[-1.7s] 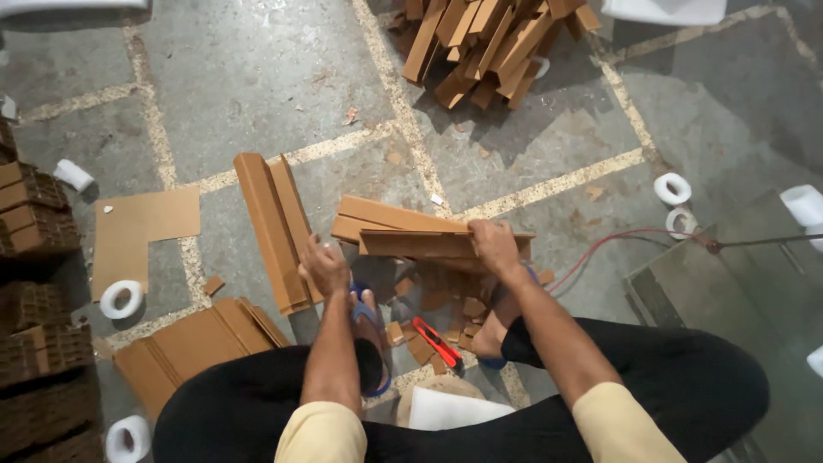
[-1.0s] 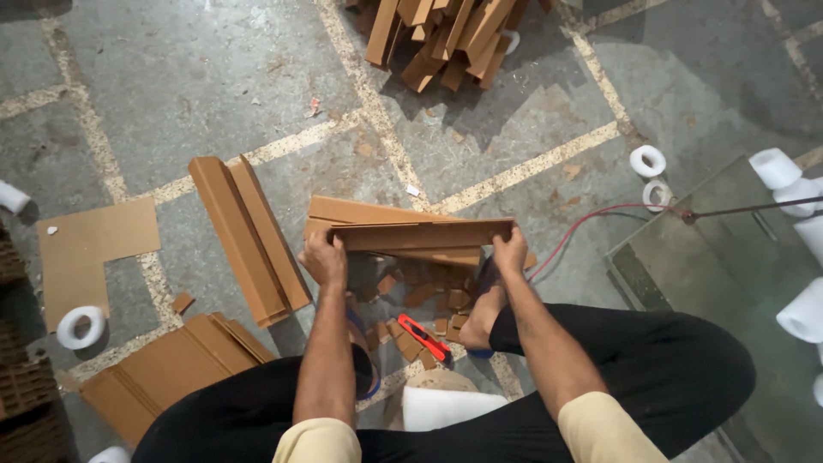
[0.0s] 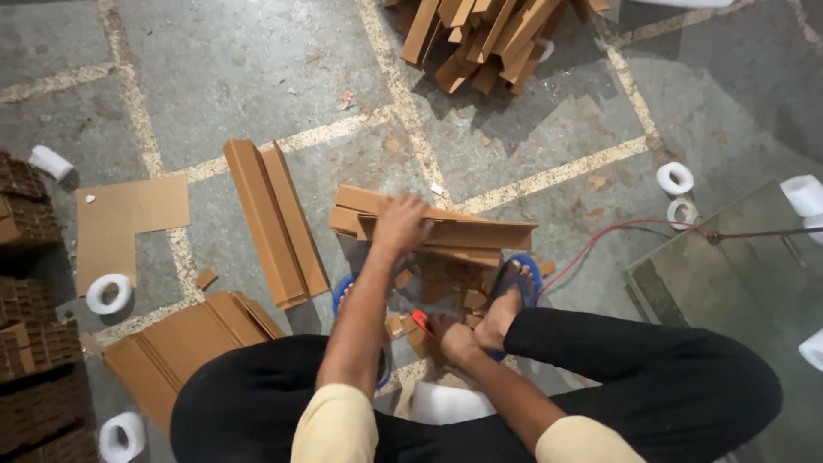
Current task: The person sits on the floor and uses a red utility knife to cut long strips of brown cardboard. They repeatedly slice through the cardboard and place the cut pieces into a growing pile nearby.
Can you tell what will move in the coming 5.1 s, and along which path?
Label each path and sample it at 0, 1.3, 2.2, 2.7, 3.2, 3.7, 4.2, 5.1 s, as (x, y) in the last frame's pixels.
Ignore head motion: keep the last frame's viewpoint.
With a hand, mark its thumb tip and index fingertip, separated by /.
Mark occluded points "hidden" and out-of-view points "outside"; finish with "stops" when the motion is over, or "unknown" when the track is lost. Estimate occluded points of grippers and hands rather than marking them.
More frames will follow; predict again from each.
red utility knife: (424, 323) (448, 244) (447, 232) (461, 245) (459, 242) (451, 224) (442, 294) (435, 320)
brown cardboard angle template: (447, 235) (427, 219) (430, 217) (434, 218) (431, 216) (437, 213) (476, 225) (484, 244)
brown cardboard angle strip: (447, 223) (439, 210) (441, 212) (444, 207) (444, 211) (445, 210) (442, 205) (436, 168)
left hand: (427, 226)/(423, 208) (421, 214)/(423, 212) (423, 215)/(425, 211) (431, 208)/(433, 204) (438, 214)/(435, 211) (433, 218)/(434, 215) (434, 208)/(436, 196) (431, 231)/(440, 217)
right hand: (436, 334)/(433, 320) (446, 257)/(454, 247) (445, 241)/(455, 238) (459, 258)/(470, 241) (458, 255)/(469, 244) (452, 238)/(457, 232) (439, 308)/(445, 303) (459, 165)/(452, 161)

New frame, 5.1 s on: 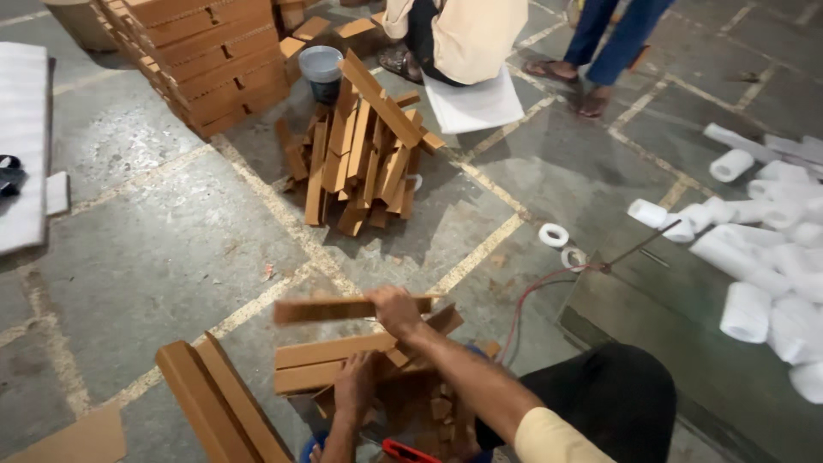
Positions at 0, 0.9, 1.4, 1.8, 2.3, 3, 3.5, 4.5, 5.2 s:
brown cardboard angle template: (392, 360) (423, 406) (423, 406) (423, 406) (423, 406) (350, 395) (347, 415) (364, 361) (355, 361)
brown cardboard angle strip: (354, 309) (434, 283) (418, 284) (383, 276) (374, 225) hidden hidden hidden hidden
brown cardboard angle strip: (206, 409) (206, 409) (206, 409) (206, 409) (206, 409) (181, 429) (173, 428) (376, 345) (376, 345)
left hand: (372, 366)/(376, 349) (410, 301)/(409, 294) (417, 295)/(424, 294) (369, 290)/(370, 290) (359, 297)/(349, 282) (237, 444)/outside (212, 444)/outside (281, 398)/(272, 392) (303, 381)/(291, 377)
right hand: (372, 299)/(366, 298) (431, 297)/(424, 302) (434, 290)/(430, 301) (399, 405)/(382, 384) (402, 298)/(401, 285) (407, 359)/(402, 342) (414, 355)/(406, 345) (419, 341)/(415, 330) (450, 333)/(460, 314)

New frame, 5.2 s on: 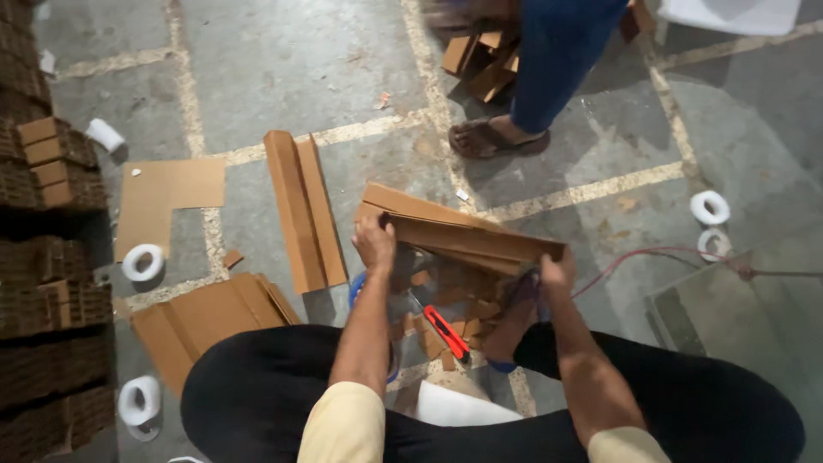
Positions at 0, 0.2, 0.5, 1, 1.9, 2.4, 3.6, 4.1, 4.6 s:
red utility knife: (445, 332) (445, 332) (445, 332) (445, 332) (490, 271) (471, 251) (478, 246) (479, 241) (488, 273)
brown cardboard angle template: (472, 242) (460, 241) (452, 242) (465, 237) (461, 231) (453, 223) (452, 225) (454, 217) (457, 228)
brown cardboard angle strip: (472, 228) (460, 227) (452, 228) (466, 225) (465, 218) (457, 213) (458, 214) (461, 210) (462, 218)
left hand: (387, 223)/(378, 215) (378, 220)/(373, 216) (375, 227)/(370, 219) (387, 212)/(373, 197) (449, 220)/(449, 220) (448, 221)/(448, 219) (450, 223)/(457, 215) (458, 222)/(460, 218) (463, 223)/(466, 220)
right hand: (543, 252)/(563, 239) (536, 244)/(540, 231) (536, 239)/(540, 237) (478, 300)/(484, 295) (487, 285)/(493, 266) (469, 265)/(477, 253) (476, 262)/(488, 254) (477, 258)/(489, 257) (487, 285)/(495, 280)

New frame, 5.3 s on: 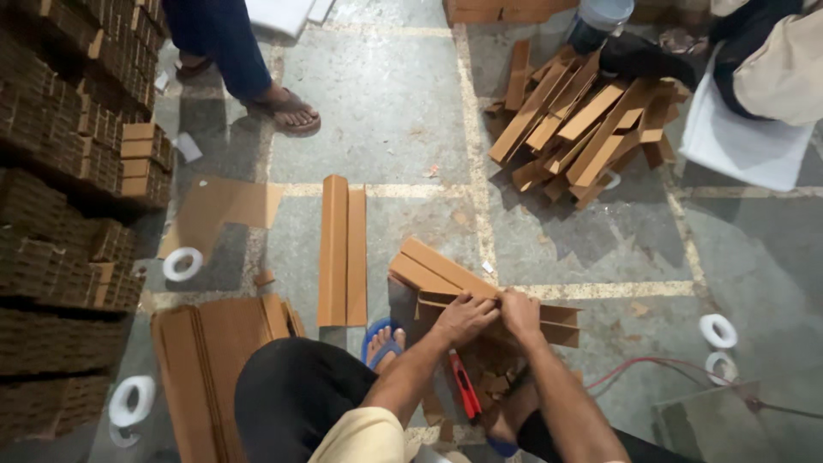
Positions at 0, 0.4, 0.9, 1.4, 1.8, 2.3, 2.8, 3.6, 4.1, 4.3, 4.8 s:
brown cardboard angle template: (495, 324) (551, 332) (551, 332) (551, 332) (551, 332) (551, 332) (551, 332) (510, 319) (534, 321) (545, 309) (508, 287)
brown cardboard angle strip: (496, 305) (571, 264) (634, 293) (611, 296) (561, 307) (543, 253) hidden hidden hidden hidden hidden
brown cardboard angle strip: (333, 251) (333, 251) (333, 251) (333, 251) (333, 251) (333, 251) (333, 251) (398, 204) (498, 303) (504, 305) (482, 296)
left hand: (485, 321)/(495, 310) (549, 304)/(544, 275) (620, 297)/(627, 307) (601, 298)/(598, 297) (549, 304)/(540, 296) (535, 256)/(532, 255) (415, 233)/(393, 214) (390, 243)/(386, 226) (468, 287)/(460, 285) (450, 304)/(446, 291) (406, 274)/(398, 270)
right hand: (501, 302)/(496, 297) (582, 269)/(579, 259) (648, 312)/(644, 306) (616, 308)/(606, 310) (550, 343)/(549, 338) (517, 325)/(527, 311) (522, 262)/(531, 247) (521, 329)/(515, 309) (529, 327)/(528, 316) (526, 314)/(527, 302) (551, 326)/(565, 312)

